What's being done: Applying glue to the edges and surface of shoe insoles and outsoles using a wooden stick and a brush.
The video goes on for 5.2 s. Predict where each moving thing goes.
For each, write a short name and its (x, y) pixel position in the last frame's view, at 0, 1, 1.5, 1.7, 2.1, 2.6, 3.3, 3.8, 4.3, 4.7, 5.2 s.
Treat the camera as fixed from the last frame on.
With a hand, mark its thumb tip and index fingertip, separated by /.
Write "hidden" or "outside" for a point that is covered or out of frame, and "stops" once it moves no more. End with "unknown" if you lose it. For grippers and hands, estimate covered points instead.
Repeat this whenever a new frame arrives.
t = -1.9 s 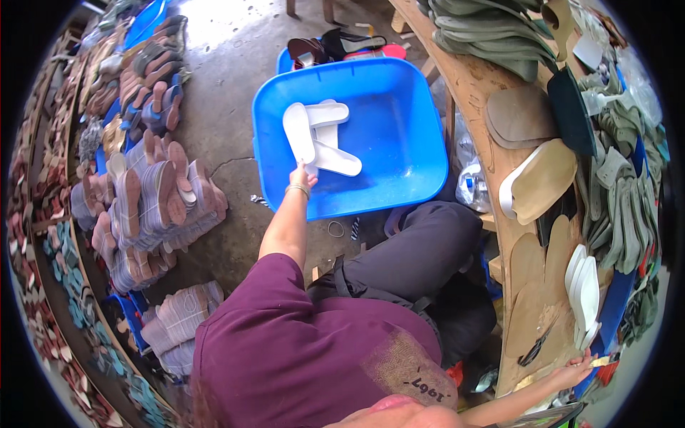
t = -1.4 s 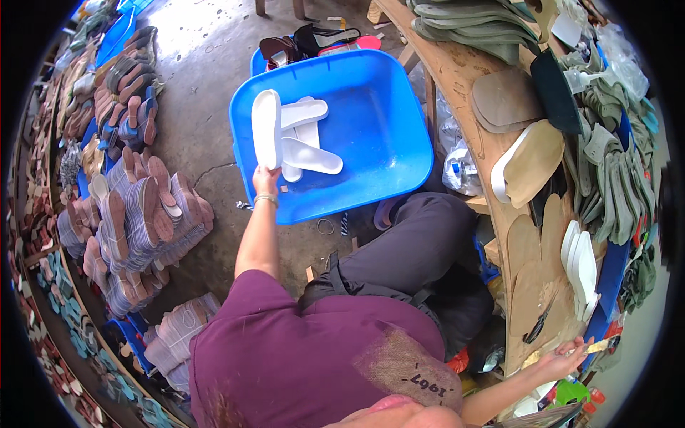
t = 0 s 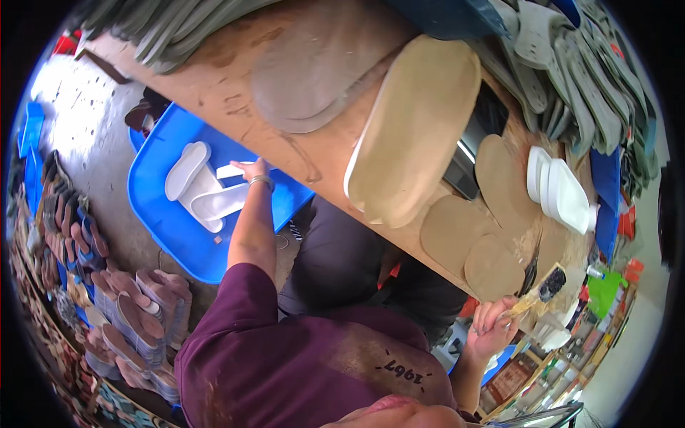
wooden-handled glue brush: (534, 296) (525, 282) (550, 286) (553, 279) (569, 254) outside (465, 5) (469, 5) (631, 128) (581, 288) (569, 328)
white shoe outsole: (231, 170) (448, 397) (507, 367) (507, 359) (512, 370) (431, 155) outside outside (575, 293) (506, 411) (526, 403)
left hand: (264, 156)/(236, 161) (395, 356)/(416, 306) (488, 322)/(494, 291) (489, 316)/(493, 292) (479, 316)/(485, 295) (153, 109)/(395, 20) unknown
right hand: (510, 323)/(503, 296) (476, 310)/(498, 277) (531, 300)/(531, 282) (530, 291)/(533, 276) (555, 276)/(552, 256) (531, 17)/(521, 5) (497, 24)/(493, 20) (498, 16)/(493, 12) (638, 201)/(644, 182) (573, 317)/(586, 311) (556, 345)/(567, 346)

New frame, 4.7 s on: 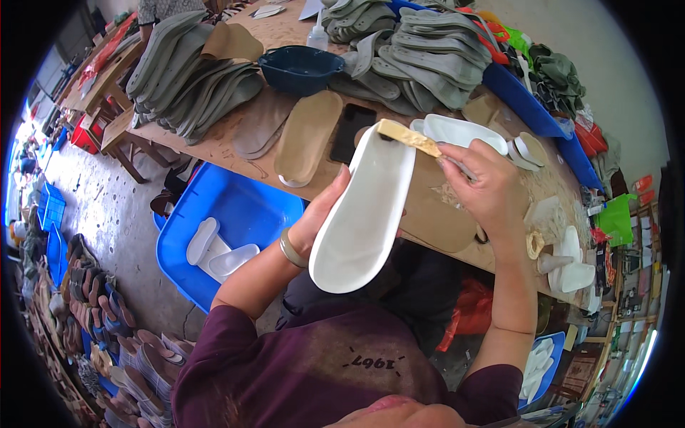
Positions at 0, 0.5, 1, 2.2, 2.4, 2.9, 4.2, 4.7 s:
wooden-handled glue brush: (411, 138) (473, 184) (531, 240) (541, 283) (535, 271) (519, 253) (489, 292) (512, 273)
white shoe outsole: (364, 209) (399, 224) (411, 235) (461, 270) (460, 270) (458, 272) (450, 259) (457, 215)
left hand: (341, 165)/(395, 182) (403, 189)/(442, 211) (421, 201)/(452, 227) (487, 240)/(497, 267) unknown
right hand: (446, 166)/(446, 150) (494, 218)/(499, 206) (549, 275)/(551, 261) (544, 296)/(545, 294) (539, 298)/(544, 291) (524, 278)/(530, 270) (509, 306)/(508, 297) (496, 278)/(486, 275)

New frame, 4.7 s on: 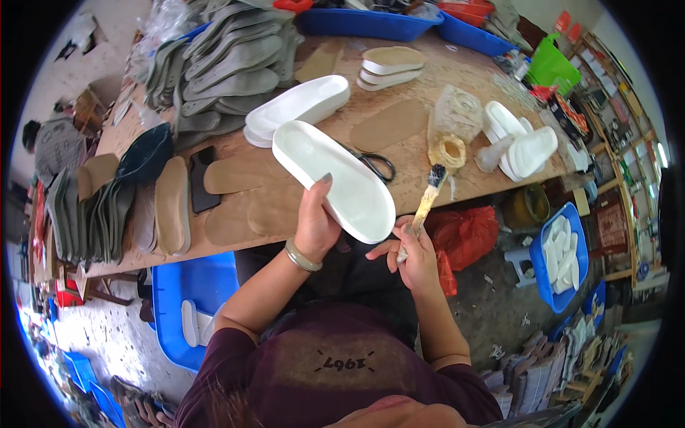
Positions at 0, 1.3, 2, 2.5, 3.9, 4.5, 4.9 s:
wooden-handled glue brush: (426, 202) (272, 107) (227, 175) (293, 168) (380, 175) (377, 191) (471, 155)
white shoe outsole: (334, 181) (295, 90) stops
white shoe outsole: (215, 323) (215, 323) (215, 323) (234, 317) (309, 254) (281, 274) (302, 245)
left hand: (325, 177)/(338, 162) outside (194, 337)/(193, 338) (219, 330)/(217, 332) (254, 280)/(261, 266) (349, 276)/(318, 214) (360, 259)/(336, 206)
right hand: (406, 221)/(396, 223) (248, 133)/(254, 116) (227, 198)/(228, 179) (294, 205)/(294, 182) (357, 217)/(367, 203) (379, 220)/(373, 211) (491, 172)/(489, 159)

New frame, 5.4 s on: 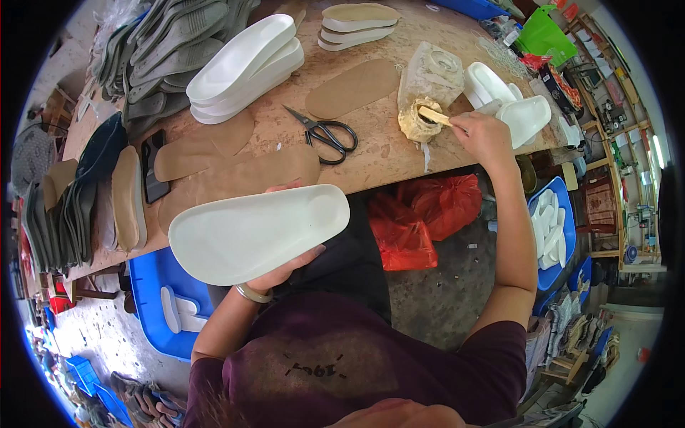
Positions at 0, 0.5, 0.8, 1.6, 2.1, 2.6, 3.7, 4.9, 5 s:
wooden-handled glue brush: (437, 117) (449, 106) (445, 127) (374, 186) (381, 201) (365, 199) (456, 119) (389, 140) (364, 132)
white shoe outsole: (258, 234) (260, 234) (260, 229) (257, 199) (250, 197) (239, 199) (238, 230) (221, 65) (219, 65)
left hand: (321, 248)/(297, 190) (324, 246)/(301, 186) (325, 239)/(302, 180) (316, 237)/(311, 195) (312, 237)/(306, 200) (306, 238)/(303, 203) (287, 218)/(275, 170) (236, 69)/(260, 69) (232, 88)/(252, 90)
right hand: (458, 127)/(456, 121) (469, 122)/(468, 117) (467, 139)/(467, 132) (413, 204)/(406, 194) (421, 211)/(415, 200) (406, 210)/(401, 203) (463, 161)/(434, 141) (383, 176)/(368, 167) (366, 169)/(352, 161)

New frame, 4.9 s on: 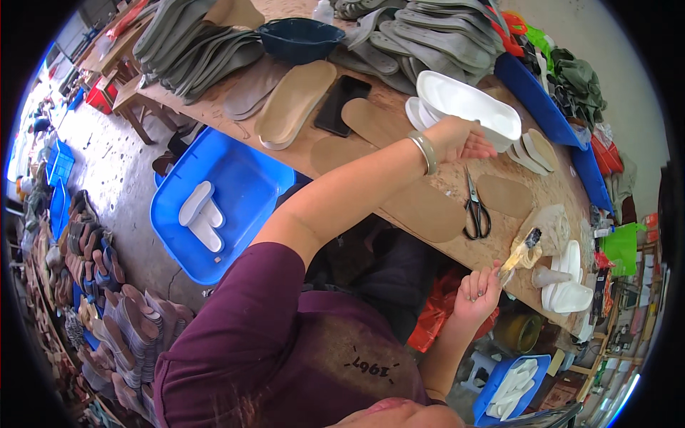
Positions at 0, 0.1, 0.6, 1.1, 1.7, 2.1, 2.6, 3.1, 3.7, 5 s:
wooden-handled glue brush: (519, 255) (511, 238) (531, 197) (537, 192) (548, 185) (301, 170) (407, 193) (438, 208) (454, 211) (422, 196)
white shoe outsole: (196, 202) (196, 202) (196, 202) (199, 211) (189, 202) (226, 180) (312, 157) (339, 166) (358, 170) (308, 216)
left hand: (474, 119)/(483, 135) (470, 134)/(476, 147) (217, 208)/(210, 209) (196, 216)/(201, 220) (179, 207)/(180, 200) (203, 192)/(202, 178) (291, 177)/(288, 153) (316, 191)/(328, 172) (330, 201)/(340, 198) (348, 277)/(364, 220)
right hand: (498, 271)/(496, 260) (492, 259)/(489, 248) (520, 210)/(514, 195) (540, 215)/(541, 205) (516, 196)/(516, 195) (275, 211)/(295, 192) (358, 222)/(371, 218) (388, 227)/(401, 223) (410, 229)/(418, 225) (386, 241)/(400, 228)

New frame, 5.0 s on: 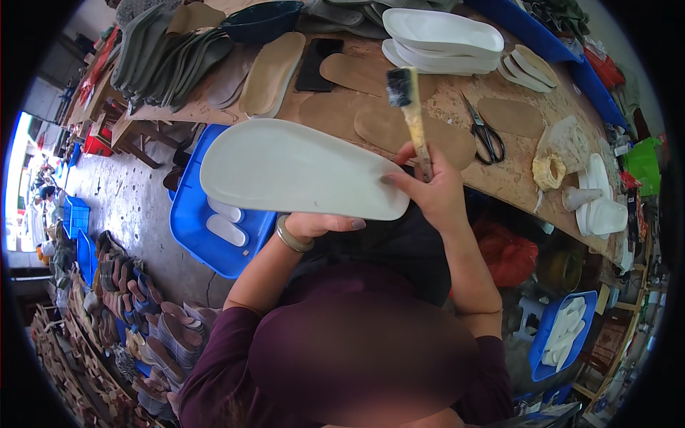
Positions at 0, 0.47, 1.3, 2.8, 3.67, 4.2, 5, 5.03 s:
wooden-handled glue brush: (413, 120) (460, 113) (421, 178) (532, 180) (563, 178) (553, 234) (498, 212) (497, 214)
white shoe outsole: (303, 170) (306, 179) (295, 158) (317, 187) (426, 164) (427, 158) (419, 129) (418, 132)
left hand: (357, 222)/(363, 162) (361, 229)/(367, 158) (350, 210)/(352, 156) (380, 220)/(386, 162) (460, 218)/(471, 165) (464, 215)/(479, 160) (451, 210)/(463, 169) (452, 212)/(462, 170)
right hand: (389, 175)/(401, 160) (424, 158)/(425, 144) (447, 205)/(446, 186) (542, 217)/(541, 208) (575, 192)/(573, 191) (570, 254)/(568, 249) (520, 237)/(523, 226) (519, 239)/(521, 227)

